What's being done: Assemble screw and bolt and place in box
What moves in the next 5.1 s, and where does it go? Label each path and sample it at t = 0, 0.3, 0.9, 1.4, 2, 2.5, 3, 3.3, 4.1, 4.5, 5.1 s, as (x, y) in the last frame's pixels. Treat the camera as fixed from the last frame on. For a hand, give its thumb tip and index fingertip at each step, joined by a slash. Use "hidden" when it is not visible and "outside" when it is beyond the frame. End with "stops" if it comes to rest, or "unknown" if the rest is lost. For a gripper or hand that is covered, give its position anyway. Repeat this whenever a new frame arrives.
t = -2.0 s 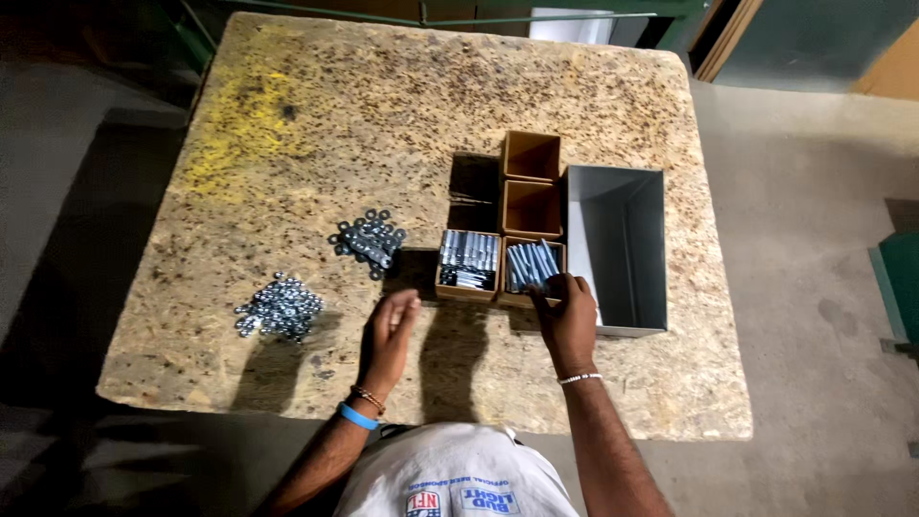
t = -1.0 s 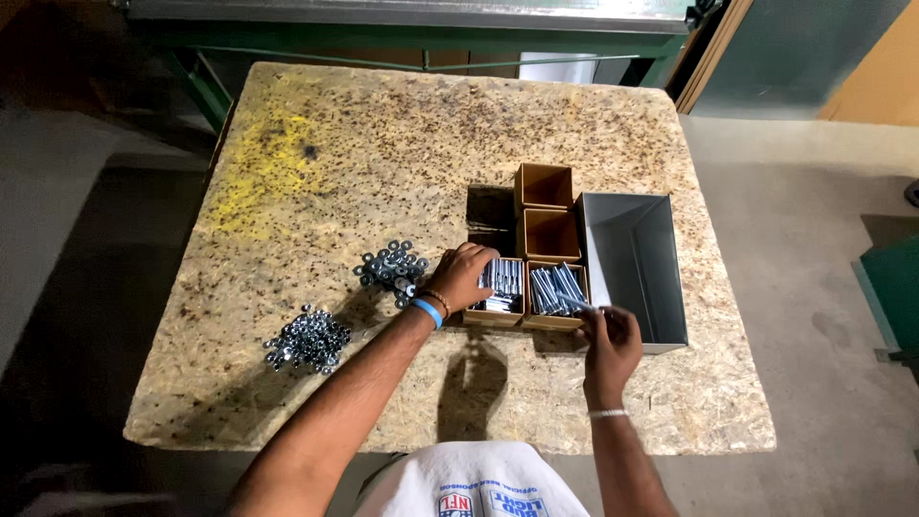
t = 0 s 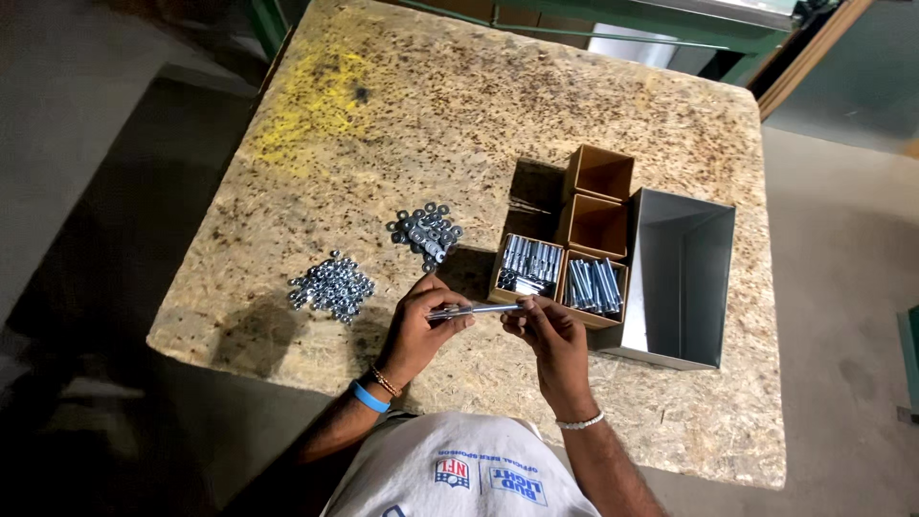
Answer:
long silver bolt: (495, 307) (484, 312) (482, 339) (502, 329) (469, 321) (466, 316) (495, 321) (515, 319) (566, 334) (573, 337) (594, 347)
silver metal sleeve: (449, 313) (447, 316) (478, 337) (503, 330) (470, 324) (469, 320) (500, 323) (521, 321) (567, 335) (579, 340) (596, 350)
flat steel washer: hidden hidden hidden hidden (461, 314) (463, 311) (481, 314) (498, 314) (542, 323) (552, 324) (572, 332)
small hex nut: hidden hidden hidden hidden hidden hidden (377, 296) (481, 308) (528, 320) (540, 321) (553, 325)
left hand: (475, 315)/(468, 305) (467, 320)/(463, 307) (452, 283)/(450, 281) (430, 274)/(426, 276) (457, 315)/(465, 304) (348, 318)/(348, 309) (382, 303)/(384, 292) (481, 317)/(482, 302) (533, 332)/(540, 314) (547, 338)/(558, 305) (551, 320)/(552, 309)
right hand: (529, 302)/(519, 301) (516, 306)/(507, 308) (492, 333)/(493, 337) (513, 333)/(517, 343) (481, 314)/(474, 316) (479, 316)/(479, 323) (499, 322)/(499, 326) (515, 324)/(510, 321) (554, 336)/(552, 333) (562, 336)/(562, 340) (577, 346)/(575, 337)

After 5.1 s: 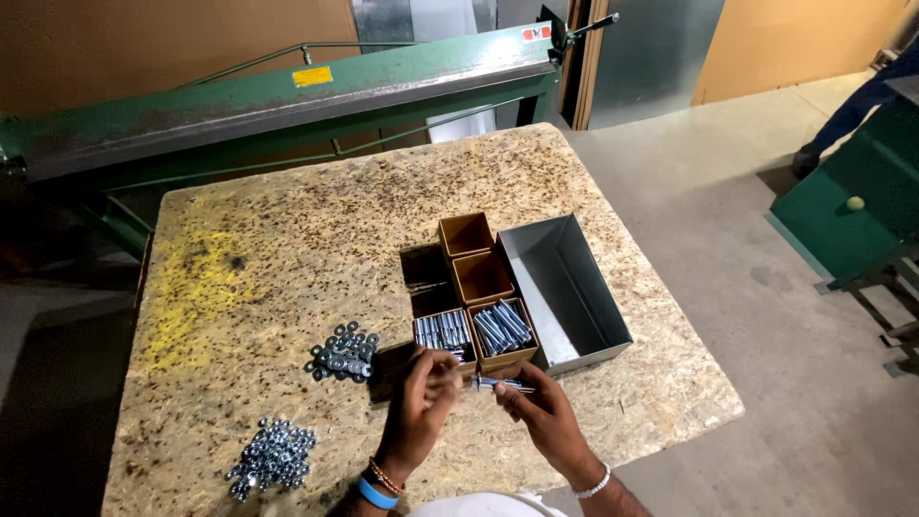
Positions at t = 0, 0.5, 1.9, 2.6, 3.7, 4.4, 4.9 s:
long silver bolt: (503, 383) (514, 394) hidden hidden (541, 335) stops
silver metal sleeve: (505, 385) (515, 394) hidden hidden (542, 338) stops
flat steel washer: (480, 381) (488, 390) hidden hidden (537, 322) stops
small hex nut: (475, 381) (483, 390) hidden hidden (536, 319) stops
long silver bolt: hidden hidden hidden hidden (496, 359) (462, 393) (447, 399)
silver metal sleeve: hidden hidden hidden hidden (434, 359) (425, 405) (450, 399)
left hand: (459, 380)/(460, 369) (483, 388)/(480, 403) (431, 407)/(433, 428) (441, 374)/(434, 363) (451, 363)/(445, 350) (440, 410)/(436, 398) (357, 377)/(355, 364)
right hand: (497, 389)/(494, 381) (497, 397)/(494, 387) (539, 324)/(555, 324) (515, 330)/(522, 327) (490, 366)/(486, 355) (457, 397)/(458, 399) (458, 397)/(451, 402)

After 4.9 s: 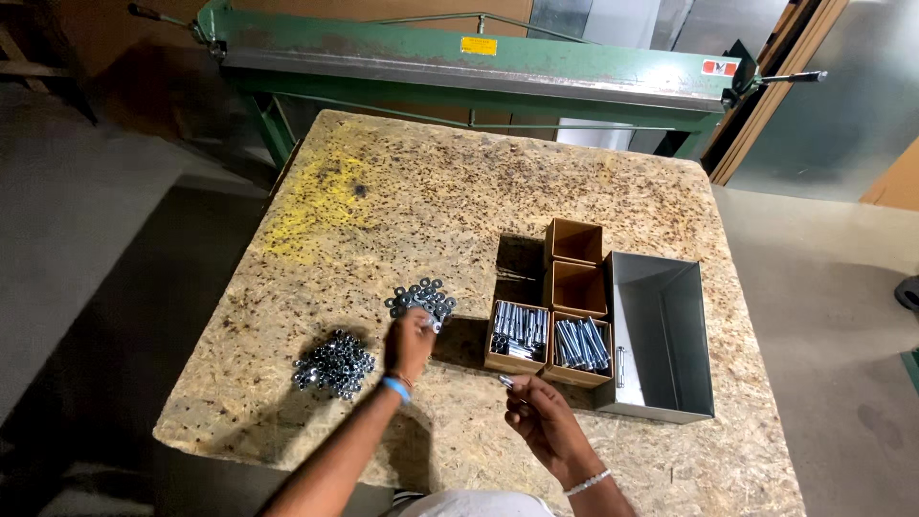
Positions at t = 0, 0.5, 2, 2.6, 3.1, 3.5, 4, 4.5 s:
long silver bolt: (510, 383) (521, 391) (461, 368) (477, 377) (514, 384) (535, 393) (540, 393) (539, 378)
silver metal sleeve: (513, 385) (525, 394) (463, 371) (480, 381) (520, 387) (540, 395) (542, 395) (544, 380)
flat steel washer: hidden (393, 307) (460, 363) (474, 374) (497, 379) (518, 387) (518, 386) (522, 373)
small hex nut: hidden hidden hidden hidden (484, 369) (507, 382) (507, 386) (511, 375)
left hand: (429, 329)/(431, 317) (401, 325)/(398, 319) (387, 374)/(387, 370) (350, 364)/(347, 374) (483, 375)/(488, 363) (515, 392)/(519, 378) (516, 393)/(517, 379) (509, 379)/(520, 368)
right hand: (520, 387)/(512, 388) (524, 395)/(523, 398) (468, 371)/(474, 377) (485, 382)/(483, 383) (509, 388)/(506, 384) (526, 397)/(528, 394) (523, 400)/(531, 395) (530, 384)/(531, 380)

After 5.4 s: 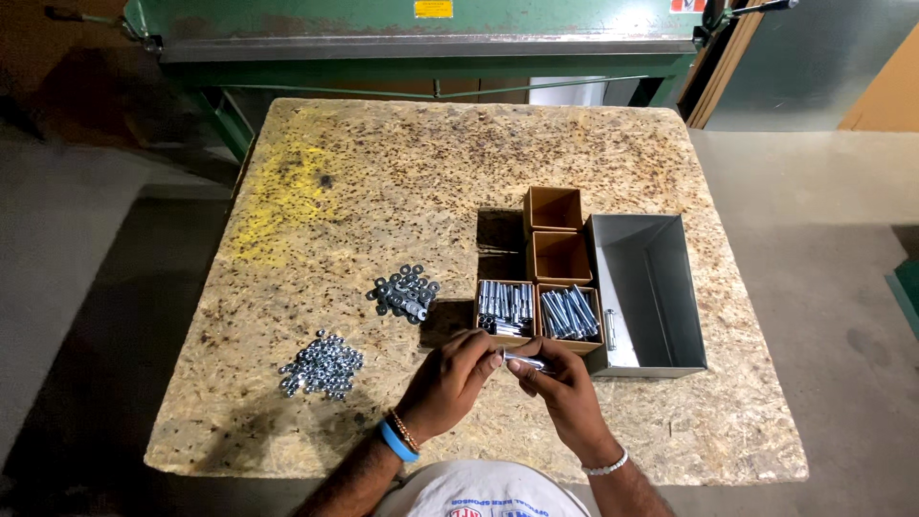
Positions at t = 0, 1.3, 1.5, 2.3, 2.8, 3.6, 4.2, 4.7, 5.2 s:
long silver bolt: (523, 360) (613, 307) stops
silver metal sleeve: (526, 362) (614, 309) stops
flat steel washer: (503, 356) (605, 292) hidden hidden hidden hidden hidden hidden hidden
small hex nut: (498, 355) (604, 290) hidden hidden hidden hidden hidden hidden hidden
long silver bolt: hidden hidden hidden (618, 295) (588, 338) (504, 350) (488, 362) (494, 357) (506, 360)
silver metal sleeve: hidden hidden hidden hidden hidden (457, 353) (482, 361) (497, 358) (509, 362)
left hand: (500, 355)/(489, 364) (456, 347)/(460, 362) (460, 348)/(462, 364) (517, 327)/(504, 313) (502, 300)/(500, 300) (457, 345)/(455, 344) (479, 353)/(485, 349) (390, 315)/(396, 297) (405, 301)/(404, 298)
right hand: (512, 365)/(512, 362) (630, 293)/(625, 302) (579, 301)/(589, 294) (622, 305)/(617, 305) (590, 337)/(585, 338) (501, 348)/(501, 350) (493, 359)/(483, 353) (501, 359)/(498, 359) (515, 363)/(512, 363)

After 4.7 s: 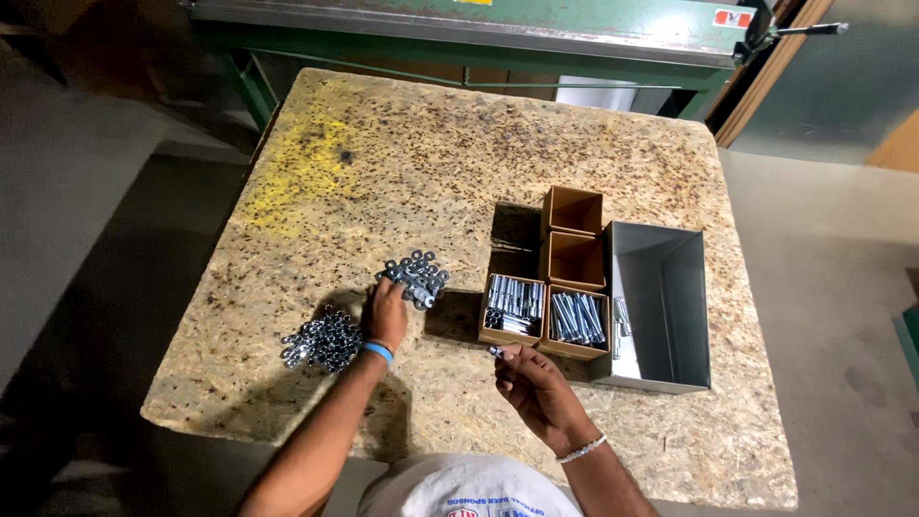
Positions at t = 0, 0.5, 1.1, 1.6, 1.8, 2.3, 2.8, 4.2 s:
long silver bolt: (500, 353) (511, 357) (501, 353) (506, 351) (497, 346) (474, 352) (466, 351) (501, 363)
silver metal sleeve: (503, 355) (513, 360) (504, 355) (509, 354) (500, 349) (477, 354) (469, 355) (506, 364)
flat steel washer: hidden hidden hidden (399, 290) (461, 318) (464, 346) (461, 348) (482, 359)
left hand: (396, 299)/(405, 281) (413, 286)/(412, 284) (393, 303)/(386, 299) (402, 291)/(404, 293) (459, 326)/(458, 321) (454, 362)/(462, 337) (414, 367)/(410, 349) (475, 361)/(479, 351)
right hand: (506, 356)/(503, 356) (519, 361)/(517, 361) (509, 359)/(509, 360) (513, 357)/(513, 359) (503, 351)/(507, 358) (482, 356)/(480, 359) (474, 359)/(475, 359) (497, 367)/(495, 360)

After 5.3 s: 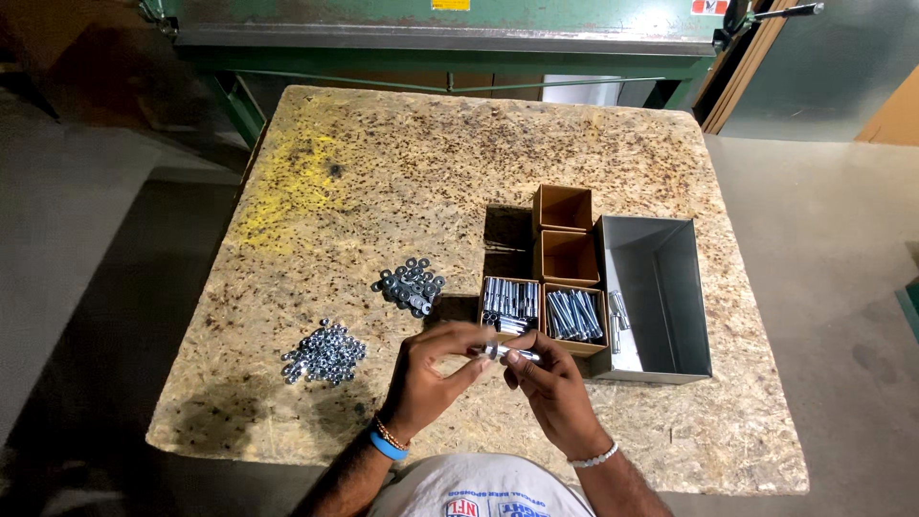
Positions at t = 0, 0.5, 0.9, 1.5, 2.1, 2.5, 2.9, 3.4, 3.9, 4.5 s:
long silver bolt: (513, 353) (517, 351) (513, 351) (506, 361) (643, 286) (631, 299) stops
silver metal sleeve: (520, 355) (523, 353) (519, 352) (509, 362) (646, 289) (632, 302) stops
flat steel washer: (495, 350) (501, 348) (493, 348) (494, 356) (638, 283) (628, 288) stops
small hex nut: (488, 349) (495, 348) (489, 347) (491, 354) (635, 280) (628, 285) stops
long silver bolt: hidden hidden hidden hidden hidden hidden hidden (618, 283) (612, 312) (555, 317)
left hand: (488, 362)/(493, 335) (480, 359)/(496, 344) (476, 340)/(476, 343) (487, 353)/(475, 366) (465, 350)/(463, 371) (450, 349)/(448, 369) (455, 345)/(449, 372) (518, 321)/(516, 304) (524, 315)/(525, 304) (442, 270)/(450, 273)
right hand: (509, 356)/(507, 354) (509, 355)/(506, 351) (508, 356)/(507, 353) (500, 367)/(500, 376) (637, 294)/(640, 292) (641, 289)/(642, 293) (580, 314)/(592, 323) (616, 295)/(611, 296) (606, 321)/(604, 322) (552, 312)/(548, 313)

